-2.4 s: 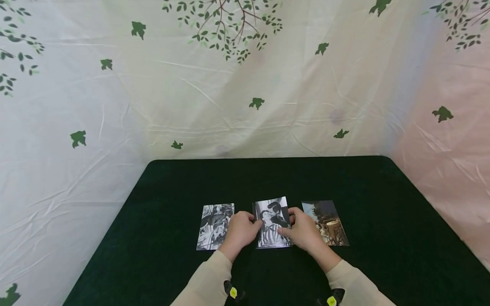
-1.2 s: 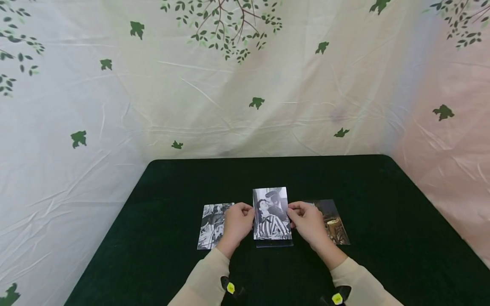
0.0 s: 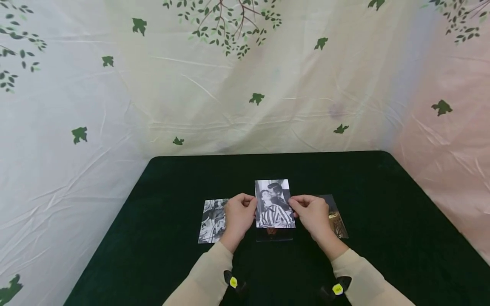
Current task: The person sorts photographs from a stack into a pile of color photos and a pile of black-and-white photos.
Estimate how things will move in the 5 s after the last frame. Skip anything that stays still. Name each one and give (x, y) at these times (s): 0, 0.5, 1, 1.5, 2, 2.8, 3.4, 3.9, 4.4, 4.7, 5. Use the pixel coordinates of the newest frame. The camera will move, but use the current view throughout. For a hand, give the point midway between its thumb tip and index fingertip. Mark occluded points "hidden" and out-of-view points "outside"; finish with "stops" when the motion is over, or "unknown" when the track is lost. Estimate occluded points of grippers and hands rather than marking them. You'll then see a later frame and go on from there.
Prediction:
black-and-white photo of a couple with striped shirt: (274, 204) (297, 204) (323, 209) (324, 215) (325, 217) (298, 203) (235, 212) (219, 218) stops
left hand: (258, 199) (281, 198) (306, 205) (309, 214) (310, 216) (282, 201) (222, 209) (206, 218) stops
right hand: (291, 200) (314, 200) (339, 202) (339, 210) (338, 213) (313, 200) (251, 210) (233, 214) (233, 219) stops

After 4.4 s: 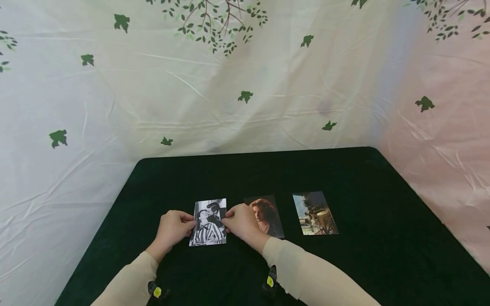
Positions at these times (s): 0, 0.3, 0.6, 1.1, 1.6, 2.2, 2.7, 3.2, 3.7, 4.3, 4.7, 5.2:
left hand: (196, 221) (196, 221) (196, 222) (196, 222) (196, 216) (247, 214) (250, 219) (250, 220) (250, 218) (250, 218) (250, 218) (248, 213)
right hand: (223, 219) (224, 219) (224, 219) (224, 217) (234, 210) (273, 209) (271, 213) (271, 215) (271, 214) (272, 213) (273, 213) (273, 208)

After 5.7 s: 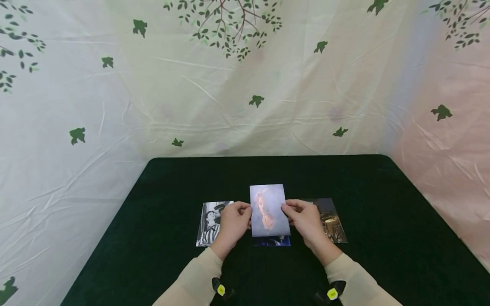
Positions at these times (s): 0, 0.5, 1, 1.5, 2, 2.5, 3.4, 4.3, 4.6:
color portrait photo of a red-haired woman: (269, 210) (269, 207) (273, 203) (310, 200) (325, 211) (324, 217) (322, 220) stops
left hand: (252, 207) (252, 203) (258, 198) (293, 195) (308, 206) (307, 213) (307, 220) stops
right hand: (283, 204) (285, 201) (292, 198) (328, 197) (343, 205) (339, 210) (336, 216) stops

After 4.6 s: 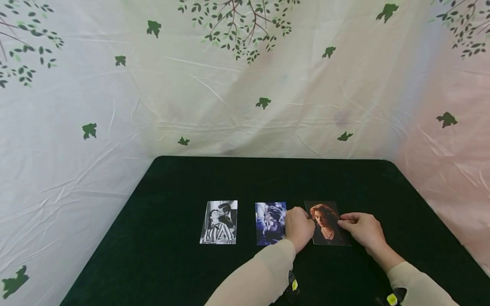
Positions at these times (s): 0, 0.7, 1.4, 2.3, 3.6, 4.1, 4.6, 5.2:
blue-toned color photo: (272, 224) (272, 224) (272, 221) (272, 216) (277, 208) (280, 204) (291, 201) (326, 213)
left hand: (312, 221) (255, 204) (258, 218) (257, 212) (261, 202) (264, 198) (274, 195) (310, 206)
right hand: (340, 220) (313, 212) (283, 222) (285, 216) (293, 206) (295, 200) (306, 195) (341, 205)

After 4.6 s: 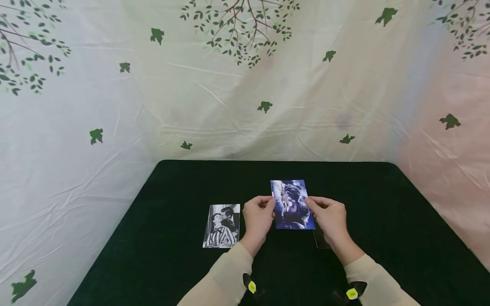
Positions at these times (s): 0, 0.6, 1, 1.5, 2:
blue-toned color photo: (292, 204) (329, 215) (331, 222) (330, 225) (330, 227)
left hand: (276, 199) (312, 209) (313, 216) (314, 219) (313, 222)
right hand: (308, 198) (344, 208) (343, 217) (343, 221) (343, 224)

